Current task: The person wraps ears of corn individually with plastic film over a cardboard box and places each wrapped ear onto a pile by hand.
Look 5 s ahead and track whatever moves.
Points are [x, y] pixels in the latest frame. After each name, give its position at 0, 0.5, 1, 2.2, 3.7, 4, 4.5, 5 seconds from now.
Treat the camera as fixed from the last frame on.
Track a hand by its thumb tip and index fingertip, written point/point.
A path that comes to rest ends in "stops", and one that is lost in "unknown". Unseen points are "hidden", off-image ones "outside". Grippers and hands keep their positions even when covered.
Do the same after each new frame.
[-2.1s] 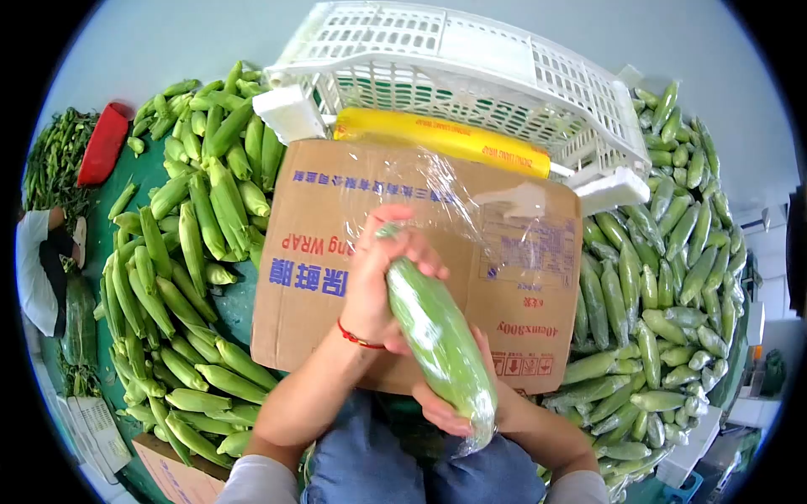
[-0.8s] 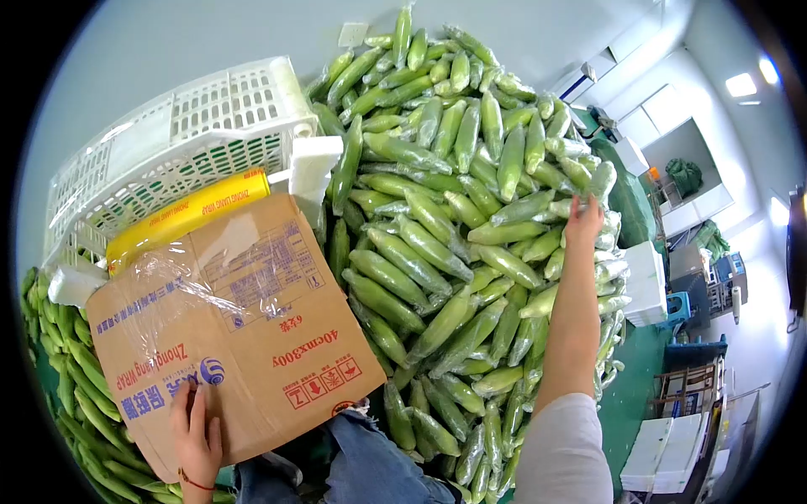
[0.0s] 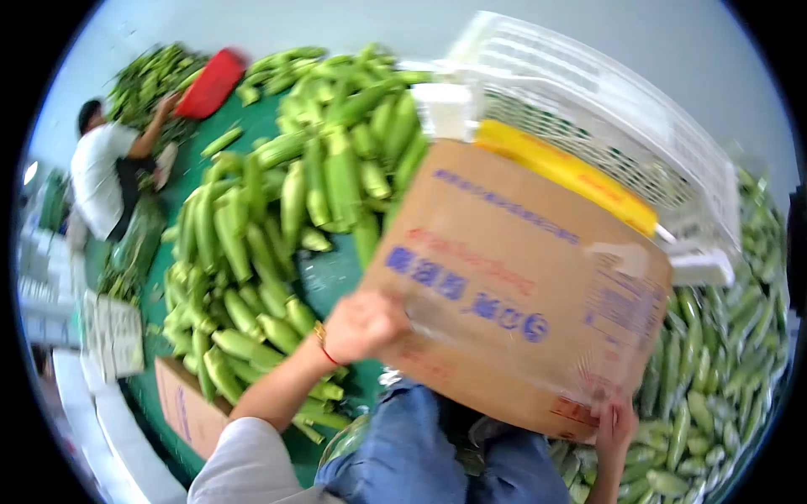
ear of corn in green husk: [304, 319] [314, 334] [308, 306] [535, 318] [581, 380] [555, 344] [618, 402] [707, 425]
clear plastic film sheet: [511, 321] [504, 320] [502, 319] [540, 263] [558, 234] stops
left hand: [393, 330]/[401, 326] [320, 327]/[295, 310] [308, 319]/[303, 314] [533, 279]/[526, 275] [557, 320]/[580, 251] [507, 230]/[515, 232] [496, 354]/[504, 374] [562, 409]/[602, 378]
right hand: [604, 407]/[602, 407] [580, 416]/[578, 419] [575, 421]/[575, 422] [562, 325]/[583, 314] [584, 368]/[520, 395] [572, 390]/[532, 360] [714, 379]/[719, 331] [694, 424]/[683, 413]

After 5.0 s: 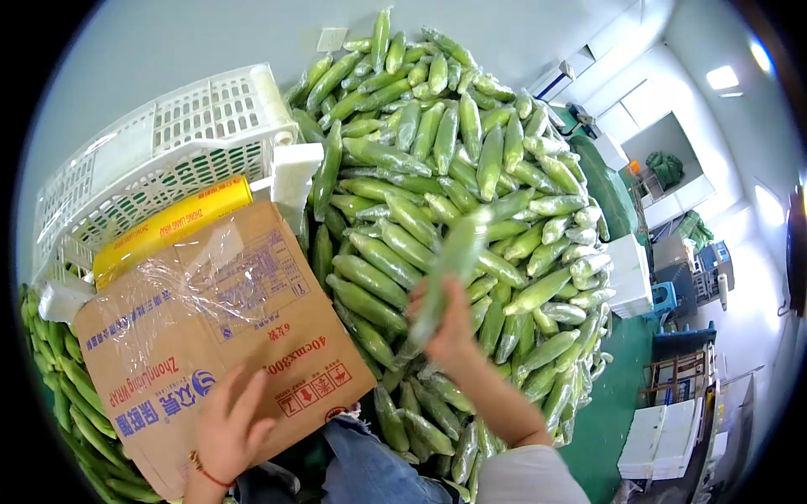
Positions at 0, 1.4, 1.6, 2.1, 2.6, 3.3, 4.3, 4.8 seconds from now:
ear of corn in green husk: [191, 503] [191, 503] [192, 501] [197, 430] [183, 391] [237, 458] [261, 447] [194, 416]
clear plastic film sheet: [177, 292] [226, 381] [213, 387] [203, 360] [177, 349] [203, 374] [176, 299] [184, 293]
left hand: [267, 424]/[254, 378] [194, 497]/[176, 498] [203, 494]/outside [186, 468]/[177, 442] [188, 454]/[172, 439] [247, 470]/[208, 425] [172, 353]/[145, 298] [126, 361]/[115, 341]
right hand: [449, 273]/[427, 278] [324, 395]/[326, 393] [317, 398]/[319, 397] [314, 407]/[317, 404] [210, 391]/[206, 355] [240, 448]/[255, 423] [301, 473]/[279, 429] [210, 388]/[179, 441]

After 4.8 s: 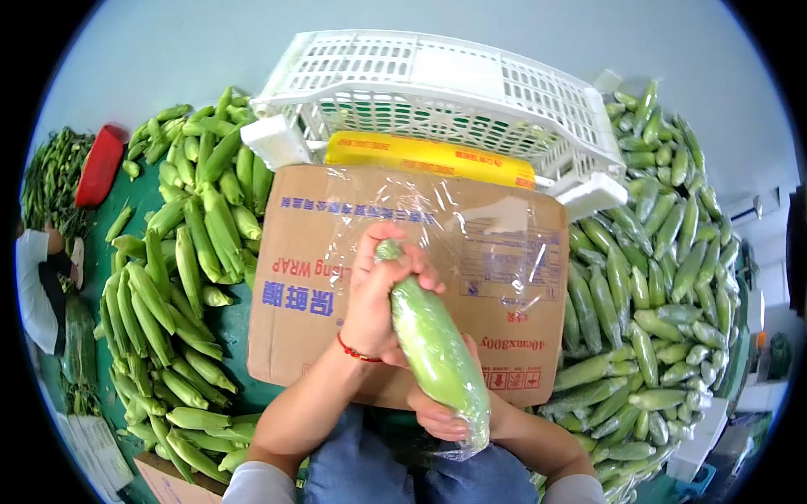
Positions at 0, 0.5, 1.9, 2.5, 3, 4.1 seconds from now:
ear of corn in green husk: [438, 346] [511, 392] hidden hidden hidden hidden
left hand: [401, 257]/[396, 230] [384, 351]/[402, 388] [476, 323]/[492, 281] [306, 417]/[304, 401] [288, 455]/[285, 444] [275, 302]/[294, 295]
right hand: [462, 329]/[380, 356] [584, 382]/[580, 353] [649, 343]/[659, 330] [450, 461]/[449, 454] [448, 478]/[445, 469] [529, 335]/[517, 326]

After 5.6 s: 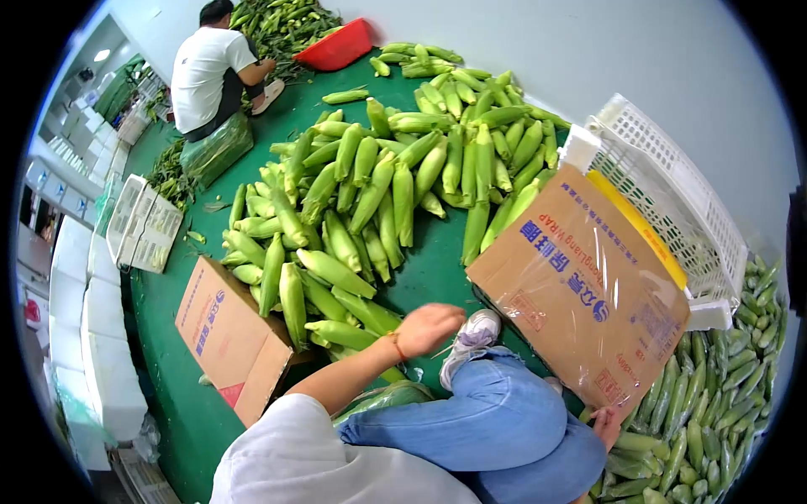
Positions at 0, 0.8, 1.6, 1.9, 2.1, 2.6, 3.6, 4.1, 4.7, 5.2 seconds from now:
ear of corn in green husk: [335, 273] [413, 258] [597, 311] [601, 313] [591, 337] [612, 263] [619, 328] [668, 369] hidden hidden
clear plastic film sheet: [586, 321] [581, 314] [602, 291] [607, 292] [606, 298] [623, 266] [623, 267] [623, 267] [623, 267] [580, 327]
left hand: [450, 330]/[462, 318] [395, 300]/[390, 254] [527, 307]/[537, 299] [599, 286]/[591, 283] [582, 347]/[598, 311] [620, 255]/[633, 233] [594, 248]/[597, 254] [612, 384]/[620, 345] [584, 268]/[601, 244] [501, 310]/[506, 303]
right hand: [602, 412]/[600, 414] [601, 408]/[599, 409] [614, 327]/[629, 322] [621, 318]/[630, 319] [600, 337]/[606, 349] [618, 291]/[635, 267] [609, 370]/[622, 341] [701, 383]/[704, 367] [650, 370]/[670, 354] [623, 407]/[621, 410]

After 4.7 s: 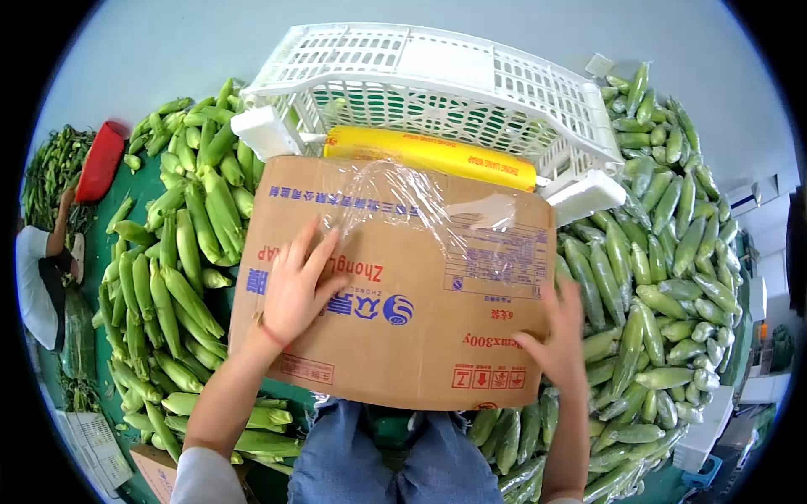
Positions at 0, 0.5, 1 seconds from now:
clear plastic film sheet: [416, 212] [405, 320] [405, 314]
left hand: [337, 281]/[335, 239] [278, 393]/[275, 386] [231, 422]/[223, 382]
right hand: [527, 323]/[545, 288] [524, 372]/[523, 375] [516, 386]/[514, 386]

